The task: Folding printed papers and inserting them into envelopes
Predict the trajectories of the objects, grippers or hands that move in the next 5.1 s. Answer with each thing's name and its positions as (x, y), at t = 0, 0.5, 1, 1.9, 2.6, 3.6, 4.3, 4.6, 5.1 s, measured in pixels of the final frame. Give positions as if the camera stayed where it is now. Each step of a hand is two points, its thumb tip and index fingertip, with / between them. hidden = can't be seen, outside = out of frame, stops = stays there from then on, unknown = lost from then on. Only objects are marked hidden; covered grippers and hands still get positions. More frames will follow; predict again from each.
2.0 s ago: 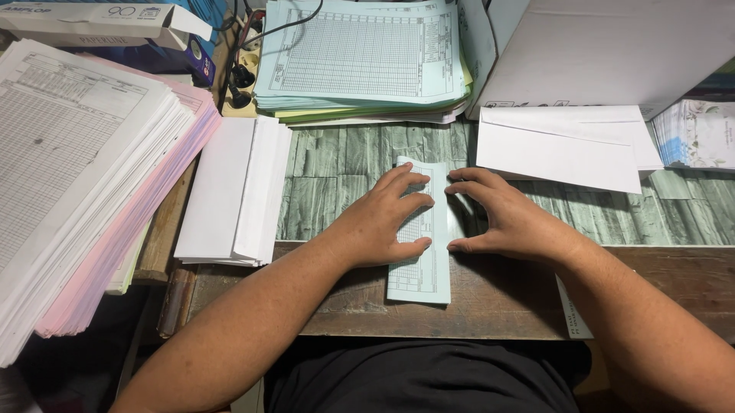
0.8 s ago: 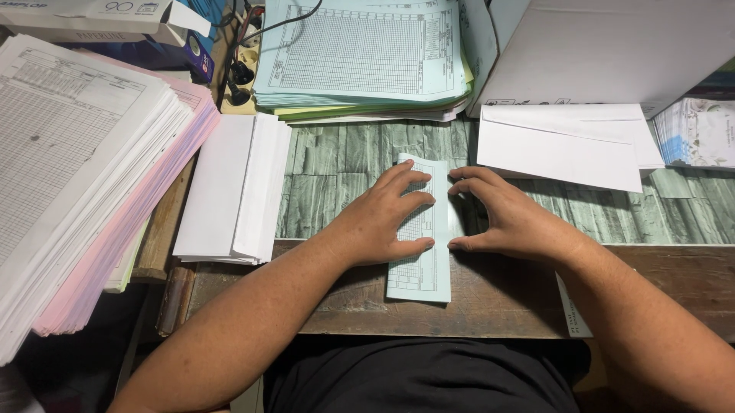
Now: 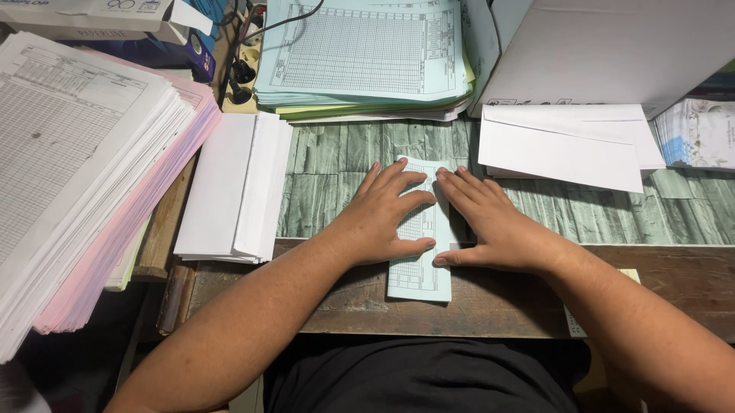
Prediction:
light blue printed form: (420, 229) (423, 229) (425, 230) (422, 229) (424, 228) (440, 227) (457, 281) stops
white envelope: (559, 155) (559, 155) (559, 155) (559, 155) (559, 155) (559, 151) (458, 189) (448, 211) (426, 200)
left hand: (430, 244)/(432, 200) (412, 296)/(399, 175) (479, 287)/(457, 176) (443, 242)/(412, 164) (405, 306)/(399, 181) (443, 250)/(436, 184) (436, 216)/(431, 219) (434, 190)/(430, 190) (400, 173)/(381, 130)
right hand: (434, 267)/(435, 181) (431, 269)/(436, 185) (435, 269)/(438, 188) (432, 267)/(436, 185) (440, 312)/(439, 192) (536, 171)/(529, 160) (469, 197)/(479, 147) (461, 208)/(457, 155) (457, 191)/(452, 190)

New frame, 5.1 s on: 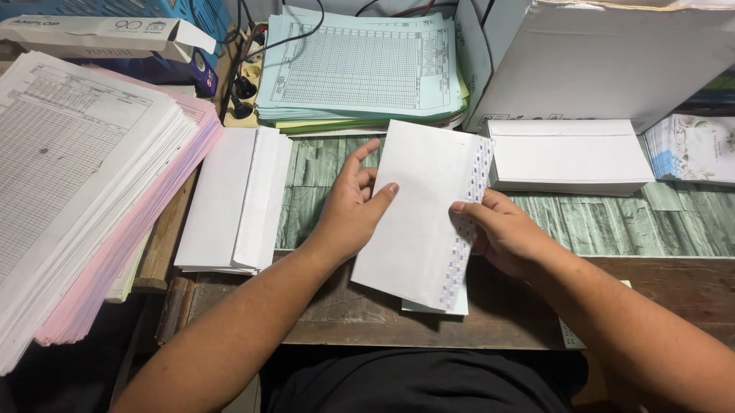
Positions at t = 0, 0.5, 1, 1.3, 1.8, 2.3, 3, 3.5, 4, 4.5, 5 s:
light blue printed form: (436, 309) (436, 309) (449, 243) (448, 251) (472, 267) (544, 182) (473, 195) (449, 210) (453, 206) (453, 198) hidden
white envelope: (420, 215) (420, 223) (383, 195) (384, 198) (379, 194) (379, 200) (382, 203) (383, 198) (403, 203) (415, 207) (412, 209)
left hand: (395, 188)/(377, 146) (427, 247)/(391, 148) (391, 205)/(363, 133) (388, 202)/(353, 131) (385, 199)/(346, 132) (393, 198)/(347, 126) (408, 203)/(357, 127) (409, 202)/(358, 123) (413, 201)/(355, 123) (403, 199)/(387, 142) (409, 204)/(383, 141)
right hand: (452, 205)/(446, 204) (427, 218)/(427, 216) (465, 241)/(432, 220) (452, 255)/(424, 243) (455, 261)/(441, 249) (551, 159)/(501, 131) (476, 190)/(475, 181) (445, 219)/(436, 194) (441, 202)/(437, 188) (450, 208)/(430, 192) (456, 201)/(464, 164)

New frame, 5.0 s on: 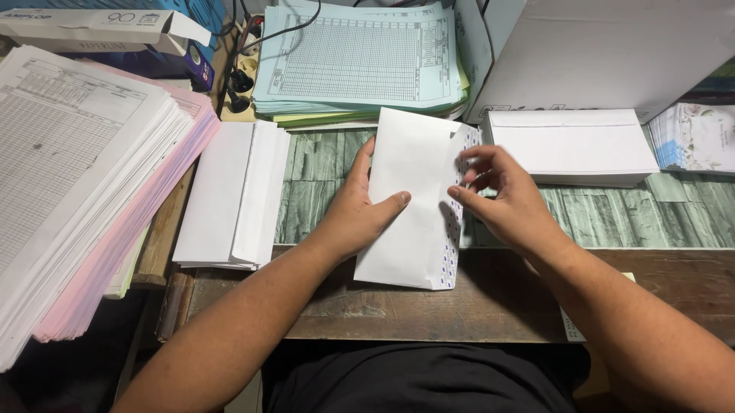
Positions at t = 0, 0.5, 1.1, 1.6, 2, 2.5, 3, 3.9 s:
white envelope: (411, 200) (402, 206) (345, 199) (237, 196) (232, 198) (226, 195) stops
light blue printed form: (357, 54) (357, 54) (357, 54) (357, 54) (357, 54) (357, 54) (354, 56) (374, 111)
left hand: (408, 195)/(382, 132) (418, 201)/(368, 134) (375, 229)/(348, 143) (290, 207)/(245, 163) (281, 202)/(236, 165) (277, 204)/(221, 158) (385, 105)/(390, 99) (400, 160)/(398, 172)
right hand: (456, 192)/(464, 154) (478, 171)/(425, 196) (457, 214)/(410, 190) (446, 212)/(406, 193) (445, 214)/(405, 204) (444, 215)/(405, 211) (441, 232)/(408, 229) (489, 202)/(481, 138)

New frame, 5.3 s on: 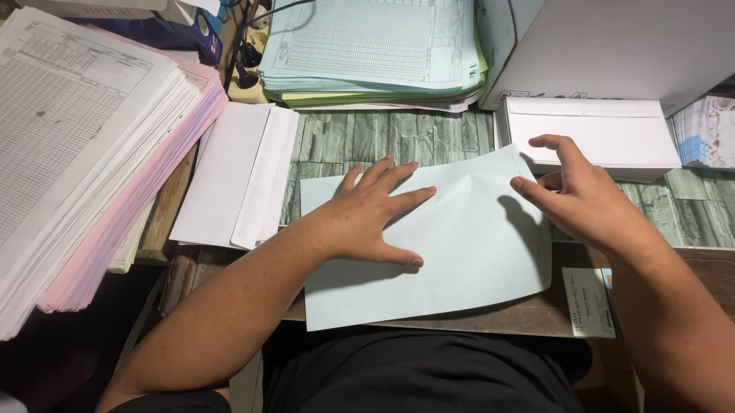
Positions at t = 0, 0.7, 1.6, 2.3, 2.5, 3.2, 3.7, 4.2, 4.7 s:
light blue printed form: (425, 244) (414, 238) (427, 216) stops
left hand: (421, 266)/(434, 190) (416, 260)/(447, 208) (429, 245)/(443, 187) (439, 265)/(437, 175) (439, 269)/(437, 175) (439, 268)/(437, 174) (439, 268)/(436, 174) stops
right hand: (516, 183)/(528, 148) (510, 210)/(493, 192) (477, 242)/(465, 213) (456, 250)/(451, 205) (453, 251)/(448, 203) (450, 251)/(445, 204) stops

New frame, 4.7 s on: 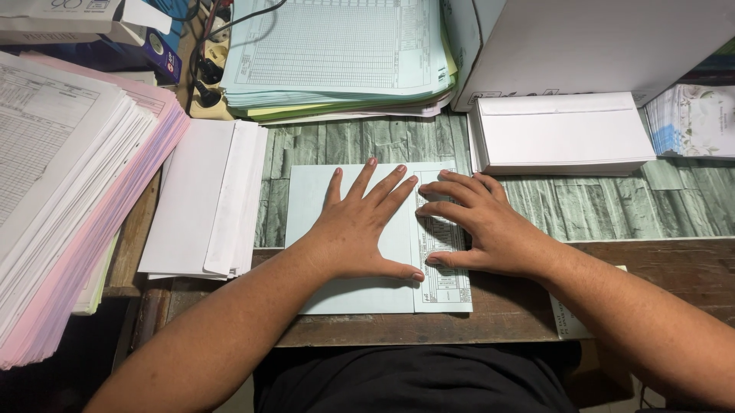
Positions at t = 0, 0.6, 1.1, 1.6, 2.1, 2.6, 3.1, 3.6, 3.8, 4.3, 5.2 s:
right hand: (425, 263)/(417, 212) (424, 263)/(418, 212) (426, 263)/(418, 212) (426, 263)/(417, 213) (424, 263)/(416, 212) (424, 262)/(414, 211) (424, 263)/(412, 213) (423, 263)/(412, 212) (424, 262)/(412, 212) (425, 263)/(412, 211) (423, 257)/(445, 188)

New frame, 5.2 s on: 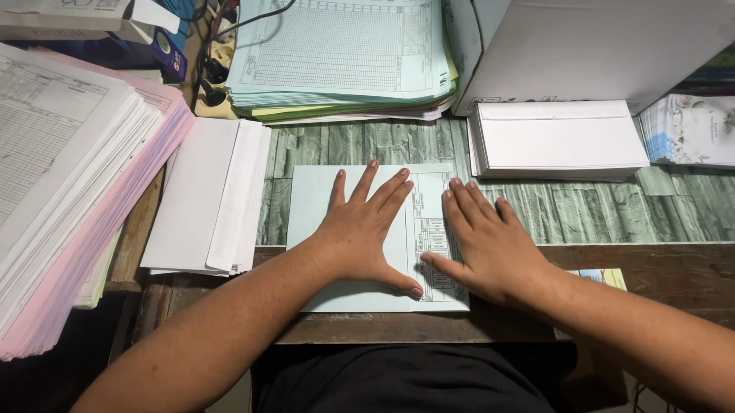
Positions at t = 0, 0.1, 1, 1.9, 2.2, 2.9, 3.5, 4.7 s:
light blue printed form: (394, 237) (394, 237) (394, 236) (401, 214) (417, 182) (403, 210) (396, 220) (382, 226)
left hand: (420, 298)/(409, 179) (421, 298)/(410, 180) (420, 299)/(411, 179) (418, 225)/(373, 128) (377, 291)/(346, 127) (391, 246)/(403, 198) (392, 263)/(409, 210) (395, 262)/(393, 182)
right hand: (423, 257)/(445, 190) (420, 235)/(444, 175) (456, 268)/(455, 228) (459, 207)/(512, 109) (482, 218)/(479, 208) (468, 216)/(463, 206) (447, 227)/(438, 192) (427, 247)/(430, 209)

